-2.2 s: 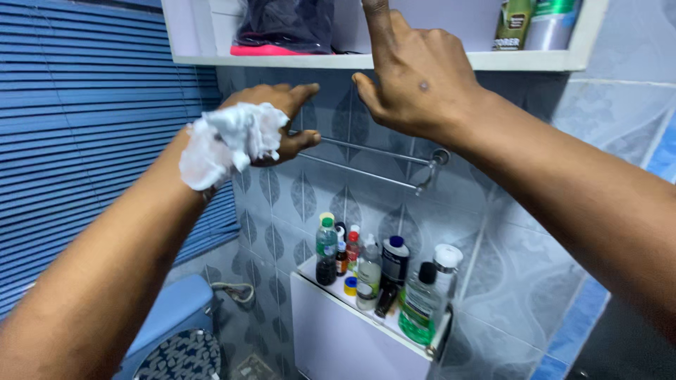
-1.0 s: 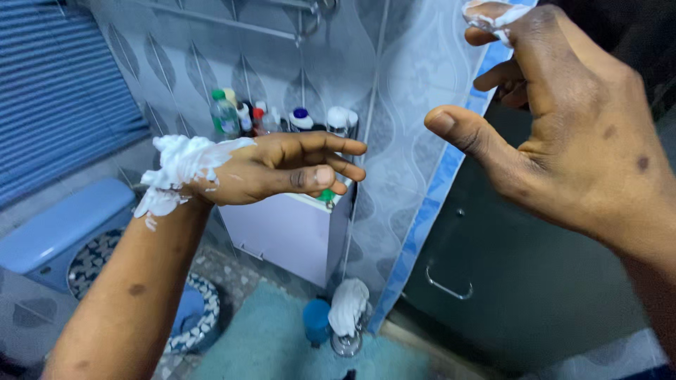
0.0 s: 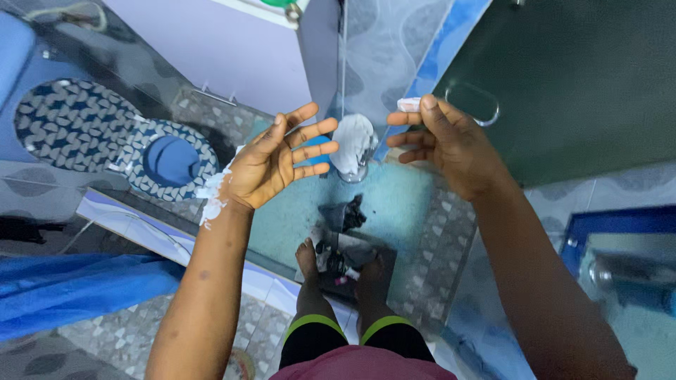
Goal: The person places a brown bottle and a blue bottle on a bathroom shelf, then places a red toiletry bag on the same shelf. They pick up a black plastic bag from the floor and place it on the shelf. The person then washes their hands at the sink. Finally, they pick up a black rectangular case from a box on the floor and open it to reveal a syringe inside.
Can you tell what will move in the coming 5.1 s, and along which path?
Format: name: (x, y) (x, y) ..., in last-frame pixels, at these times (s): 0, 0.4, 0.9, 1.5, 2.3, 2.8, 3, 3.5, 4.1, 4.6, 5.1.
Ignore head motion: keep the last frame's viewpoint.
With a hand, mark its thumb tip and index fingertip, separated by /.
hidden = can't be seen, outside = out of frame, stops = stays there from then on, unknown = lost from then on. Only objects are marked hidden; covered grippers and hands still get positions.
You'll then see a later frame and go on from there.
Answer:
black and translucent plastic bag bundle: (348, 214) (348, 214) (348, 214) (348, 214) (348, 214) (368, 204) (380, 197) (412, 165) (471, 92) hidden (276, 114)
left hand: (280, 117)/(317, 110) (334, 133)/(353, 138) (352, 171)/(356, 181) (357, 182)/(359, 194) (346, 203)/(353, 210) (360, 190)/(365, 197) (374, 180)/(378, 185) (417, 153)/(413, 137) (452, 44)/(431, 0) outside outside
right hand: (432, 99)/(400, 110) (421, 132)/(398, 144) (413, 169)/(390, 179) (398, 189)/(381, 197) (376, 192)/(373, 198) (388, 187)/(374, 198) (404, 180)/(399, 195) (471, 133)/(440, 138) outside/(565, 26) unknown

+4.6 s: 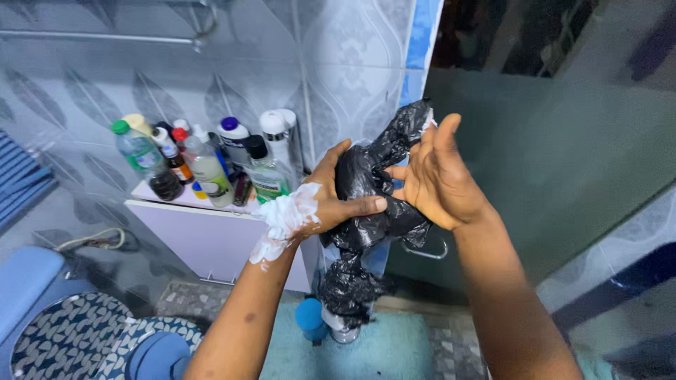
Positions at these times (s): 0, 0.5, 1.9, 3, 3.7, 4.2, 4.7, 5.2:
black and translucent plastic bag bundle: (369, 211) (321, 253) (329, 274) (405, 322) (432, 331) (429, 317) (478, 286) (473, 285)
left hand: (377, 205)/(345, 143) (307, 217)/(297, 186) (320, 255)/(313, 243) (369, 299)/(376, 293) (405, 307)/(405, 297) (390, 311)/(402, 293) (451, 303)/(455, 295) (414, 258)/(417, 252)
right hand: (457, 124)/(411, 123) (401, 183)/(456, 146) (324, 300)/(387, 234) (433, 291)/(415, 290) (448, 278)/(444, 270) (432, 303)/(488, 261) (450, 292)/(505, 262) (455, 292)/(542, 250)

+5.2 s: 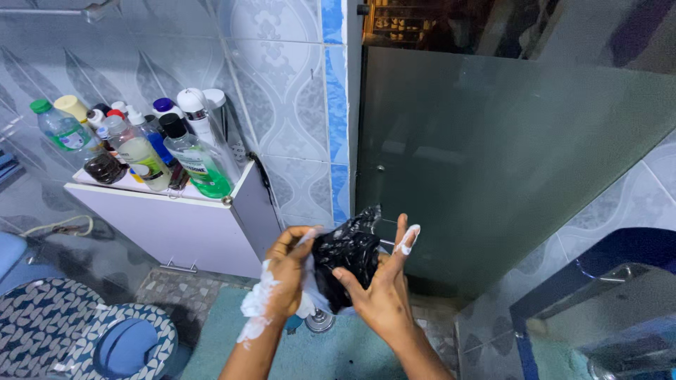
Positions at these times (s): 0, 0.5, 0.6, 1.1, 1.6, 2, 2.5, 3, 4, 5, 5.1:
black and translucent plastic bag bundle: (343, 262) (339, 283) (331, 289) (284, 237) (19, 169) hidden hidden outside outside hidden hidden
left hand: (312, 237)/(316, 232) (305, 234)/(312, 228) (306, 229)/(313, 223) (317, 261)/(328, 249) (171, 191)/(200, 194) outside/(31, 127) outside unknown
right hand: (338, 271)/(424, 227) (374, 250)/(390, 244) (360, 259)/(369, 247) (334, 214)/(384, 185) (155, 165)/(269, 103) outside unknown

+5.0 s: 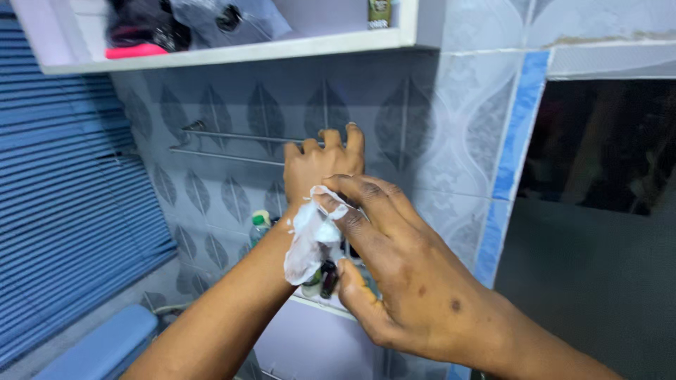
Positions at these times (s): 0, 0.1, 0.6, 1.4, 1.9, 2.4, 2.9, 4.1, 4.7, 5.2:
left hand: (349, 158)/(345, 124) (370, 171)/(365, 142) (457, 228)/(450, 208) (646, 320)/(627, 303) outside (655, 363)/(648, 335) outside unknown
right hand: (343, 272)/(321, 197) (363, 290)/(351, 219) (481, 315)/(466, 291) outside/(667, 375) outside outside outside outside unknown

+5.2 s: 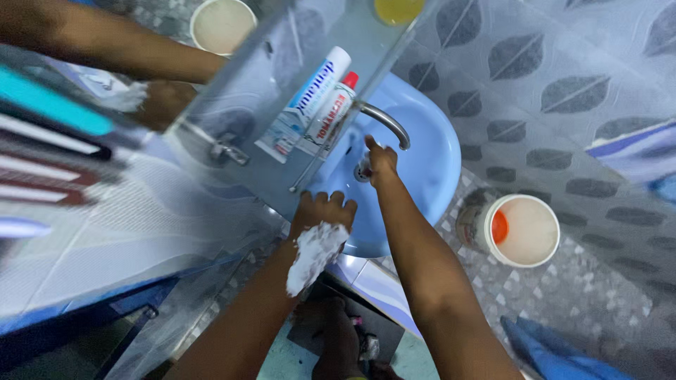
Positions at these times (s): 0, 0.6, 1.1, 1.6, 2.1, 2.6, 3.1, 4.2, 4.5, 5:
left hand: (345, 225)/(344, 212) (342, 211)/(345, 195) (345, 201)/(344, 188) (355, 193)/(351, 184) (365, 186)/(361, 176) (372, 182)/(367, 171) (375, 182)/(371, 171) (387, 164)/(384, 156) (386, 172)/(383, 165) (394, 156)/(392, 152)
right hand: (366, 135)/(371, 147) (350, 118)/(360, 110) (363, 144)/(378, 137) (384, 175)/(378, 170) (385, 159)/(387, 164) (396, 153)/(389, 162) (396, 145)/(391, 151) (383, 176)/(380, 157) (391, 172)/(389, 158) (399, 161)/(396, 143)

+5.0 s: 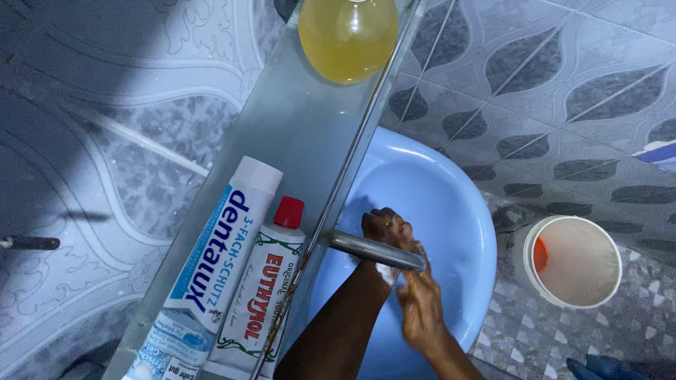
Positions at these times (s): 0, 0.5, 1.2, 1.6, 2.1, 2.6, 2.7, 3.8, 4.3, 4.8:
left hand: (396, 235)/(391, 230) (393, 231)/(390, 232) (382, 240)/(379, 241) (386, 240)/(382, 240) (387, 236)/(384, 235) (395, 243)/(392, 241) (395, 243)/(393, 242) (402, 243)/(400, 238) (410, 237)/(404, 231) (403, 245)/(399, 239)
right hand: (409, 288)/(397, 246) (401, 316)/(380, 273) (399, 288)/(392, 246) (408, 278)/(394, 236) (395, 288)/(394, 247) (378, 341)/(408, 288) (376, 345)/(403, 293) (405, 286)/(392, 268) (415, 279)/(403, 260) (399, 273)/(392, 275)

